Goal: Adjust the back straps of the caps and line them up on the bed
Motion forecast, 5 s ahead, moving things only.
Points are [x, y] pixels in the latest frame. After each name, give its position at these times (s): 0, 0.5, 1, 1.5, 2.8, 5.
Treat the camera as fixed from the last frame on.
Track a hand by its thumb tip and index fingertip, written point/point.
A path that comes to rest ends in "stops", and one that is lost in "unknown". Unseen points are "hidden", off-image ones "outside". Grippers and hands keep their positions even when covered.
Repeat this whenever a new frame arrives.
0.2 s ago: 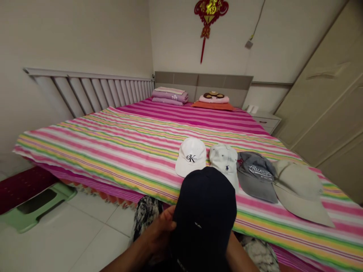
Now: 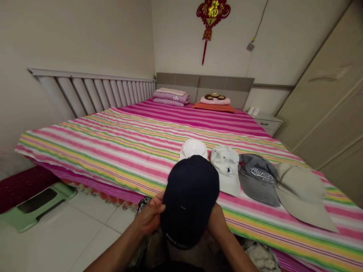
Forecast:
navy baseball cap: [191, 199] [164, 145] [163, 156] hidden [168, 156] [173, 155]
white CK cap: [193, 149] [193, 149] [193, 149] [193, 149] [194, 156] [195, 162]
left hand: [167, 208]/[173, 190] [152, 156]/[152, 148] [152, 163]/[154, 156] unknown

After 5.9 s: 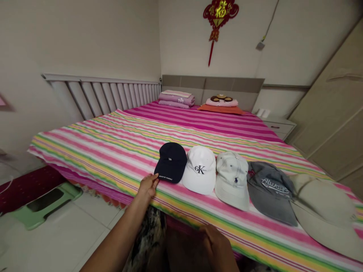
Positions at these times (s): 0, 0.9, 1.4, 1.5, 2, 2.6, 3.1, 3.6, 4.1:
navy baseball cap: [171, 162] [199, 241] [212, 269] [211, 271] [207, 269] outside [171, 226] [161, 167] [170, 166]
white CK cap: [200, 169] [200, 169] [200, 169] [200, 169] [200, 169] [200, 169] [200, 169] [200, 169] [202, 159]
left hand: [158, 174]/[156, 173] [175, 208]/[189, 206] [198, 233]/[207, 221] [200, 235]/[207, 223] [198, 227]/[203, 225] [201, 228]/[199, 225] [165, 177]/[166, 178] [151, 137]/[148, 137] [167, 178]/[158, 165]
right hand: [208, 236]/[199, 234] [225, 220]/[223, 208] [217, 220]/[219, 226] [217, 220]/[218, 227] [211, 216]/[214, 225] [206, 220]/[210, 228] [212, 194]/[210, 192] [207, 189]/[209, 194] [209, 179]/[211, 176]

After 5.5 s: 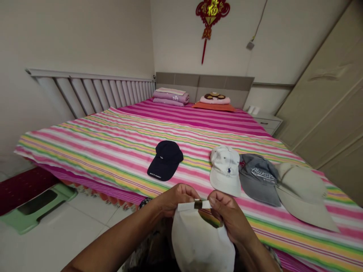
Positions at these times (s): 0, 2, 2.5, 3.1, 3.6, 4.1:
white CK cap: [202, 238] [159, 185] stops
pale blue polo cap: [225, 170] [216, 208] [220, 237] [206, 230] [198, 218] [162, 159]
left hand: [198, 203]/[199, 202] [201, 176]/[205, 170] [214, 196]/[212, 198] [209, 188]/[203, 190] [194, 173]/[192, 178] [158, 113]/[156, 116]

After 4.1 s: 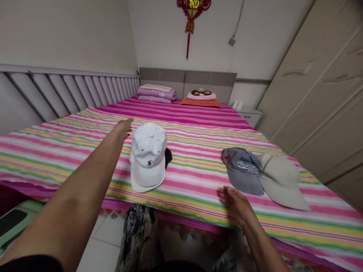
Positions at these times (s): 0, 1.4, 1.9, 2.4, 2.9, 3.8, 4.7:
gray lettered cap: [243, 169] [210, 240] [201, 230] [199, 244] [194, 240] [195, 237] [194, 237]
left hand: [139, 113]/[138, 116] [192, 215]/[203, 200] [187, 214]/[195, 191] [200, 212]/[199, 210] [201, 209]/[200, 207] [201, 207]/[199, 208] [198, 205]/[197, 208]
right hand: [227, 188]/[226, 188] [244, 203]/[225, 207] [207, 208]/[209, 211] [205, 217]/[204, 204] [210, 215]/[201, 205] [208, 212]/[202, 201] [205, 213]/[200, 202]

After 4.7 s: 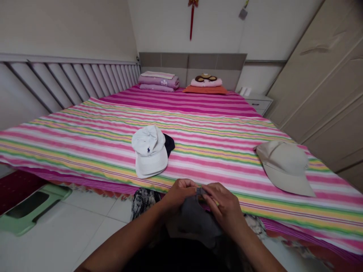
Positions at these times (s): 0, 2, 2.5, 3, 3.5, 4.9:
gray lettered cap: [194, 215] [151, 151] stops
beige baseball cap: [285, 166] hidden [213, 176] [217, 184] [209, 228] [206, 229]
left hand: [199, 188]/[198, 191] [167, 145]/[166, 137] [193, 143]/[198, 142] [182, 169]/[188, 167] [199, 199]/[212, 190] [205, 198]/[205, 199]

